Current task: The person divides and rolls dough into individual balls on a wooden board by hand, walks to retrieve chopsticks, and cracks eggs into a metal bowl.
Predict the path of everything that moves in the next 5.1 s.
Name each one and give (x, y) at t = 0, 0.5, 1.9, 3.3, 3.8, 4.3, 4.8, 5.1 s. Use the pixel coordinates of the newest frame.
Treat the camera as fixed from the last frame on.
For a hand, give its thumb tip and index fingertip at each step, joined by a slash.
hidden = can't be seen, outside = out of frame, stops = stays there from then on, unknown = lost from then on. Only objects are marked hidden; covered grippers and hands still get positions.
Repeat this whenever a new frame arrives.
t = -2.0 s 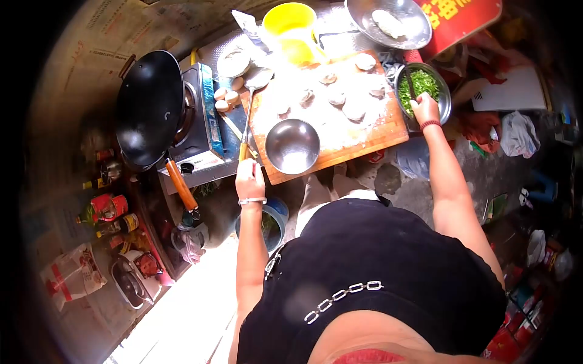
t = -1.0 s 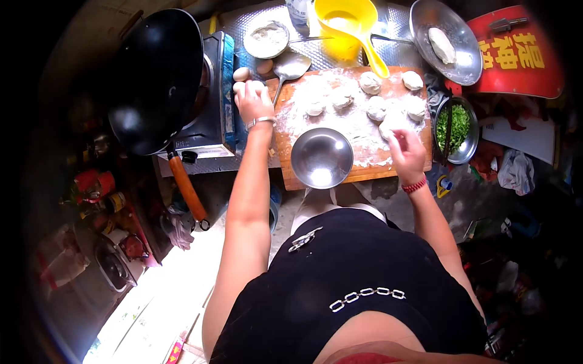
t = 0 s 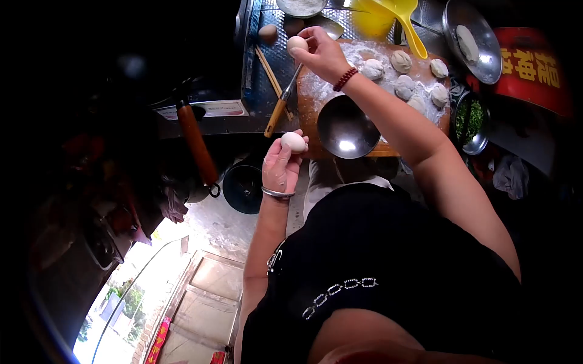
white egg: (293, 142) (351, 144) (349, 147) (352, 146) (314, 175) (280, 202) (266, 241) (274, 219)
light brown egg: (297, 45) (361, 119) (347, 127) (347, 127) (349, 114) (290, 166) hidden hidden
left hand: (287, 144)/(291, 134) (330, 135)/(339, 129) (355, 140)/(348, 129) (352, 138)/(344, 133) (347, 136)/(358, 119) (293, 182)/(286, 177) (258, 229)/(256, 229) (274, 210)/(273, 205)
right hand: (292, 51)/(300, 38) (369, 140)/(376, 116) (361, 133)/(355, 121) (361, 134)/(354, 121) (376, 132)/(368, 123) (294, 180)/(289, 165) (276, 125)/(272, 118) (281, 49)/(271, 38)

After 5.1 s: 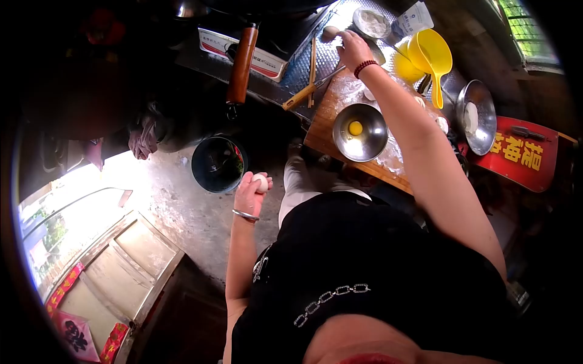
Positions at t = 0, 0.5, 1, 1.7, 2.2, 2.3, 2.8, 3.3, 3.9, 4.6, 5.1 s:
white egg: (260, 183) (288, 154) (327, 115) (361, 135) (356, 139) (354, 140) (350, 143) (354, 142) (358, 143) hidden hidden
light brown egg: (330, 33) (349, 51) (382, 87) (383, 137) (375, 136) (372, 136) (363, 137) (363, 136) (364, 136) (367, 134) (377, 125)
left hand: (258, 179)/(257, 174) (279, 151)/(280, 147) (318, 108)/(330, 106) (356, 129)/(362, 128) (375, 143)/(371, 127) (371, 145)/(368, 133) (361, 145)/(356, 140) (365, 142)/(359, 139) (366, 143)/(362, 140) (364, 143)/(360, 138) (370, 137)/(377, 130)
right hand: (340, 46)/(338, 34) (330, 30)/(328, 26) (376, 102)/(391, 81) (384, 147)/(392, 129) (390, 135)/(378, 129) (385, 135)/(375, 131) (370, 146)/(370, 132) (369, 143)/(368, 129) (370, 142)/(366, 128) (373, 141)/(370, 126) (388, 141)/(387, 126)

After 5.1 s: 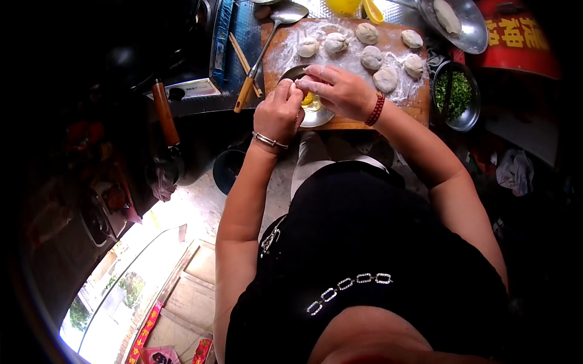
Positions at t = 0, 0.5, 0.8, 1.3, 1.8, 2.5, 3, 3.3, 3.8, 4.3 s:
white egg: hidden (267, 138) (253, 166) (238, 199) (377, 128) (397, 116) (396, 113) (352, 111) (299, 110) (297, 107)
light brown egg: (299, 86) (284, 115) (234, 182) hidden hidden hidden hidden hidden hidden hidden
left hand: (298, 101)/(299, 90) (278, 131)/(281, 129) (234, 191)/(235, 187) (228, 187)/(237, 184) (277, 165)/(280, 163) (287, 151)/(289, 150) (290, 150)/(290, 147) (297, 129)/(299, 125) (302, 118)/(298, 103) (303, 112)/(296, 102)
right hand: (322, 93)/(301, 82) (299, 114)/(287, 100) (241, 187)/(229, 172) (239, 211)/(236, 200) (370, 132)/(384, 123) (390, 119)/(404, 110) (390, 117)/(399, 108) (364, 108)/(354, 104) (305, 103)/(303, 101) (301, 116)/(299, 99)

